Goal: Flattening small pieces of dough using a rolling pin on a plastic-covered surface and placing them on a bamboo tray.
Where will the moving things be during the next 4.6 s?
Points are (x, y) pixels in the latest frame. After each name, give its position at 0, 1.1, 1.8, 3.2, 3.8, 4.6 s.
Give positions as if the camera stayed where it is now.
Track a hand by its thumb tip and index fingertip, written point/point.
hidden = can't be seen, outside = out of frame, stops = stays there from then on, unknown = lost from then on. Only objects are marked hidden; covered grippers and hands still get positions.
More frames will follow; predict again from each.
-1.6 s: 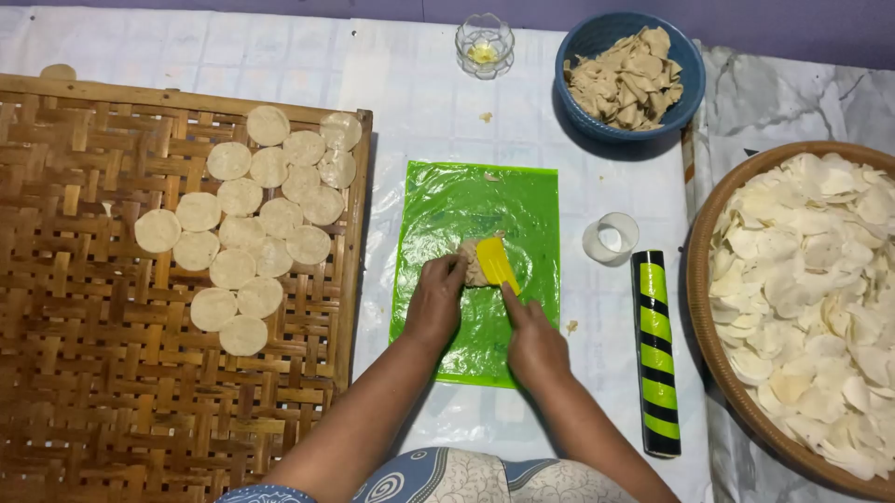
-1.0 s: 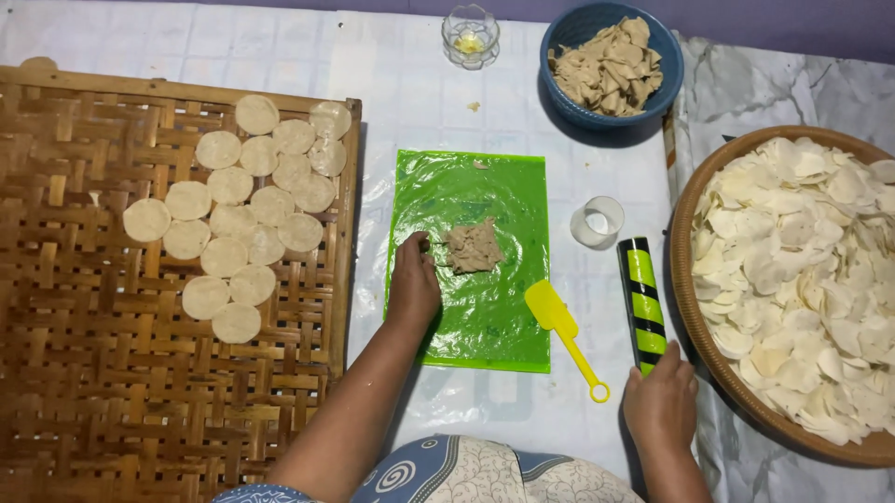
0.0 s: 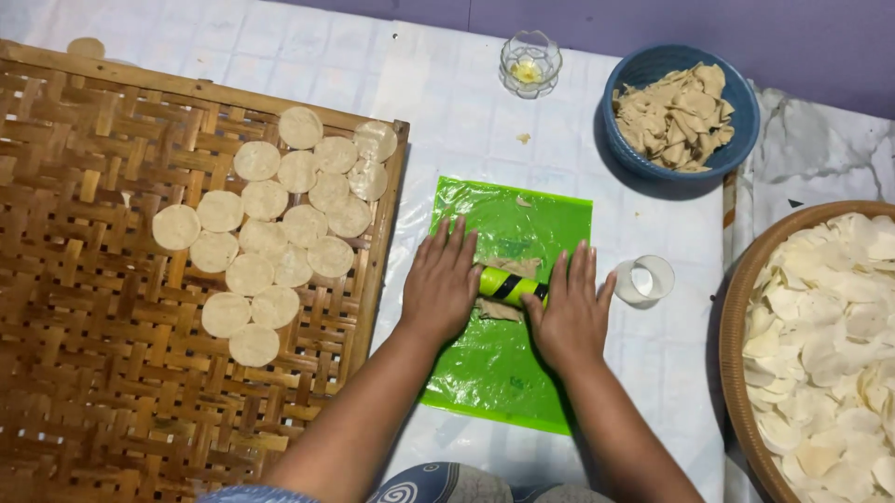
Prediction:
green and black striped rolling pin: (509, 288) (505, 249) (492, 272) (502, 294) (495, 264) (500, 325)
left hand: (479, 268)/(474, 234) (477, 202)/(469, 171) (458, 252)/(445, 219) (466, 229)/(448, 204) (456, 206)/(448, 174) (443, 329)/(447, 290)
right hand: (524, 287)/(561, 254) (535, 210)/(554, 177) (529, 250)/(552, 220) (541, 332)/(548, 290) (532, 218)/(560, 189) (578, 408)/(609, 368)

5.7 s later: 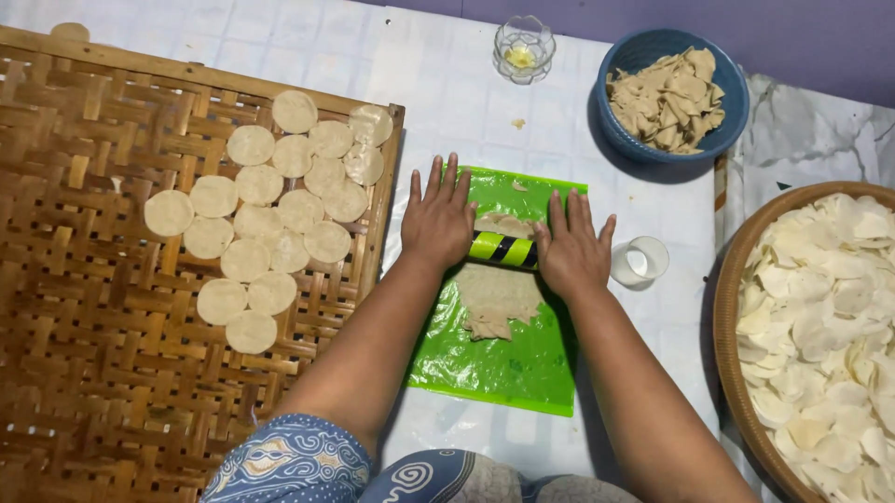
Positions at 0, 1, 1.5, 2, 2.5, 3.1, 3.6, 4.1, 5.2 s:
green and black striped rolling pin: (502, 250) (500, 258) (493, 264) (490, 308) (490, 355) (500, 273) (509, 199) (496, 167) (517, 216)
piece of beige dough: (499, 281) (497, 276) (493, 246) (494, 266) (500, 285) (497, 293) (496, 275) (494, 267) (499, 262)
left hand: (475, 198)/(467, 171) (469, 231)/(451, 190) (458, 195)/(442, 159) (451, 287)/(448, 249) (428, 350)/(445, 325) (462, 283)/(443, 236) (474, 134)/(465, 99) (454, 67)/(441, 53) (465, 216)/(466, 193)
right hand: (537, 221)/(556, 196) (525, 257)/(561, 215) (532, 206)/(547, 176) (522, 301)/(549, 256) (559, 382)/(554, 342) (512, 313)/(558, 268) (536, 160)/(559, 133) (533, 178)/(551, 158) (532, 253)/(558, 212)

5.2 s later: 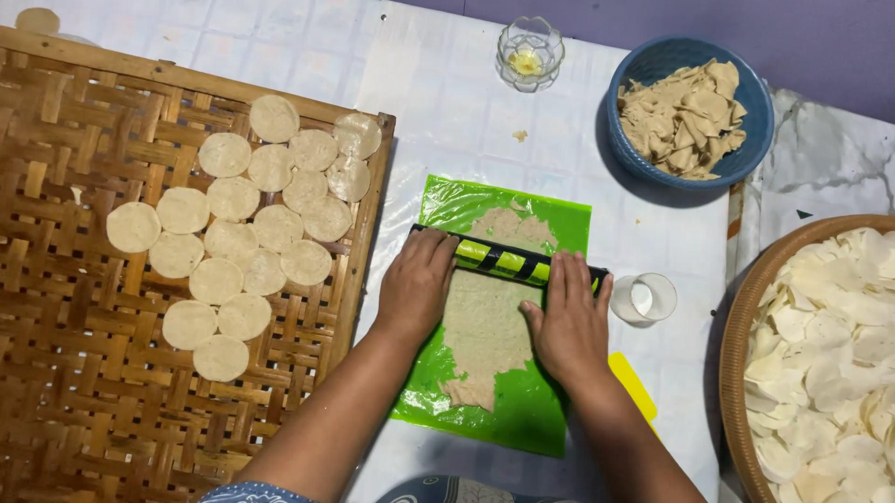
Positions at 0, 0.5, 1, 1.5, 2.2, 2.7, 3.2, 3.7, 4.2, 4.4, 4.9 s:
green and black striped rolling pin: (509, 261) (505, 180) (515, 164) (480, 313) (483, 377) (572, 334) (561, 338) (483, 390) (492, 321) (484, 332) (455, 403)
piece of beige dough: (489, 307) (485, 280) (487, 279) (488, 290) (494, 305) (488, 318) (487, 319) (490, 310) (496, 277) (491, 281) (473, 312)
left hand: (454, 260)/(455, 237) (481, 128)/(463, 107) (487, 105)/(469, 81) (468, 242)/(443, 201) (455, 381)/(447, 333) (473, 412)/(472, 394) (435, 324)/(445, 301) (447, 377)/(443, 337) (455, 274)/(451, 236) (450, 293)/(438, 255) (397, 413)/(413, 374)
right hand: (524, 300)/(554, 257) (538, 141)/(557, 130) (570, 196)/(572, 158) (506, 310)/(527, 267) (514, 399)/(523, 347) (589, 408)/(625, 375) (585, 412)/(618, 378) (510, 411)/(533, 370) (529, 297)/(545, 263) (515, 313)/(538, 275) (515, 430)/(509, 392)

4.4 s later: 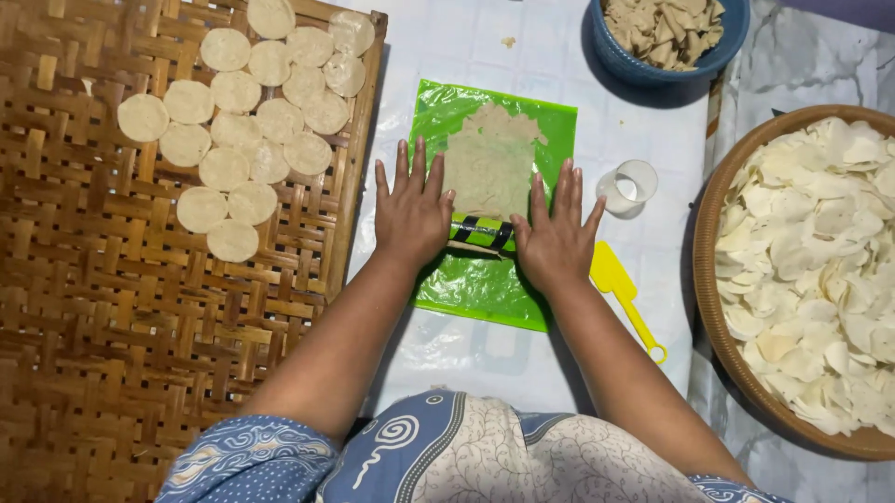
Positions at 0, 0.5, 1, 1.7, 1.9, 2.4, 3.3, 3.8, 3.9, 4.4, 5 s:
green and black striped rolling pin: (484, 232) (457, 298) (460, 268) (487, 202) (472, 227) (474, 230) (460, 300) (477, 204) (474, 186) (478, 181) (480, 157)
piece of beige dough: (491, 180) (473, 208) (470, 210) (475, 223) (474, 200) (475, 191) (477, 212) (465, 223) (465, 211) (469, 215) (467, 220)
left hand: (450, 192)/(439, 158) (401, 309)/(416, 270) (422, 272)/(415, 226) (448, 144)/(434, 111) (438, 204)/(423, 168) (436, 158)/(425, 126) (385, 299)/(402, 271) (434, 193)/(417, 152) (436, 152)/(422, 116) (439, 142)/(426, 104) (451, 136)/(441, 97)
right hand: (515, 211)/(537, 177) (514, 323)/(509, 286) (492, 300)/(513, 262) (523, 147)/(546, 111) (506, 203)/(525, 174) (517, 171)/(541, 143) (529, 327)/(522, 289) (479, 230)/(515, 187) (482, 192)/(521, 153) (491, 182)/(535, 137) (484, 166)/(525, 125)

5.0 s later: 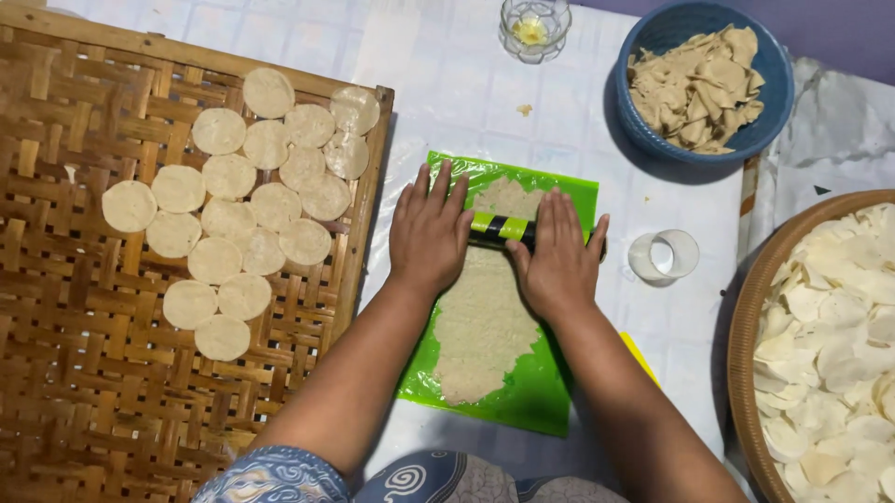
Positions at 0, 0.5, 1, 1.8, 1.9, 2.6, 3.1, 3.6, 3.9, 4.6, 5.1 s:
green and black striped rolling pin: (502, 231) (510, 187) (509, 192) (503, 163) (500, 163) (511, 228) (517, 145) (504, 243) (501, 279) (492, 316) (490, 343)
piece of beige dough: (488, 292) (492, 291) (491, 295) (484, 285) (484, 285) (487, 294) (482, 269) (487, 275) (494, 255) stops
left hand: (475, 213)/(465, 175) (485, 125)/(466, 88) (485, 126)/(467, 93) (456, 51)/(447, 32) (447, 47)/(442, 26) (478, 235)/(473, 192) (495, 92)/(473, 63) (480, 164)/(457, 130) (476, 212)/(451, 169) (462, 289)/(446, 252) (457, 304)/(450, 265)
right hand: (506, 240)/(545, 199) (528, 146)/(555, 113) (523, 151)/(552, 123) (507, 153)/(542, 127) (529, 208)/(535, 155) (532, 253)/(552, 207) (531, 153)/(557, 140) (544, 268)/(548, 232) (536, 250)/(547, 224) (528, 290)/(548, 258) (529, 309)/(540, 278)

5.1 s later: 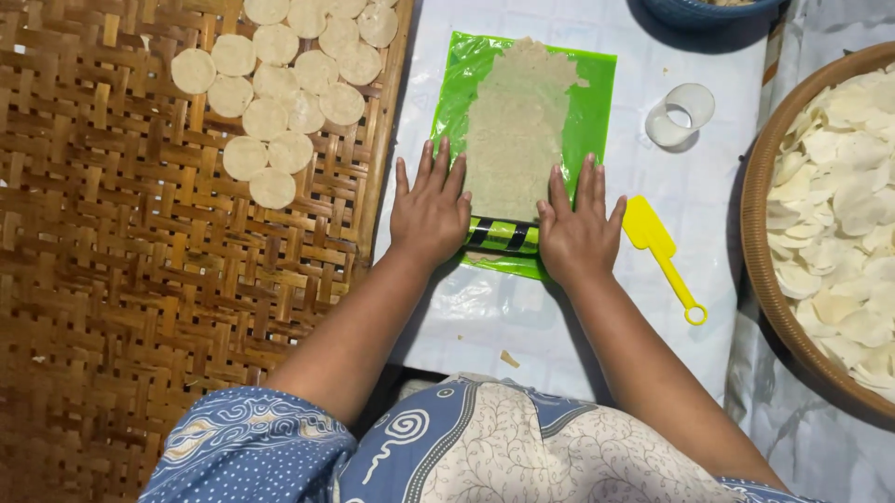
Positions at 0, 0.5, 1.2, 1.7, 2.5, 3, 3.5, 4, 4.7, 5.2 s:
green and black striped rolling pin: (502, 236) (499, 286) (678, 286) (659, 293) (659, 293) (655, 267) (655, 281) stops
yellow plastic spatula: (663, 256) (663, 256) (663, 256) (663, 256) (663, 256) (663, 256) (700, 269) (810, 43) (756, 12) (718, 10)
piece of beige dough: (513, 147) (513, 167) (523, 196) (523, 196) (522, 196) (530, 193) stops
clear plastic sheet on green mat: (516, 155) (516, 155) (525, 196) (522, 199) (522, 195) (526, 185) (523, 188) (535, 185) stops
left hand: (468, 195)/(462, 158) (465, 284)/(462, 241) (418, 249)/(405, 229) (432, 246)/(424, 261) (433, 247)/(427, 260) (431, 245)/(424, 262) (427, 246)/(421, 258) (573, 132)/(564, 115) (706, 14)/outside (706, 14)/outside
right hand: (542, 199)/(557, 170) (533, 311)/(543, 266) (663, 333)/(696, 326) (599, 317)/(595, 326) (593, 291)/(590, 314) (663, 288)/(667, 295) (706, 299)/(711, 288) (828, 51)/(820, 54) (772, 17)/(762, 35) (734, 13)/(725, 28)

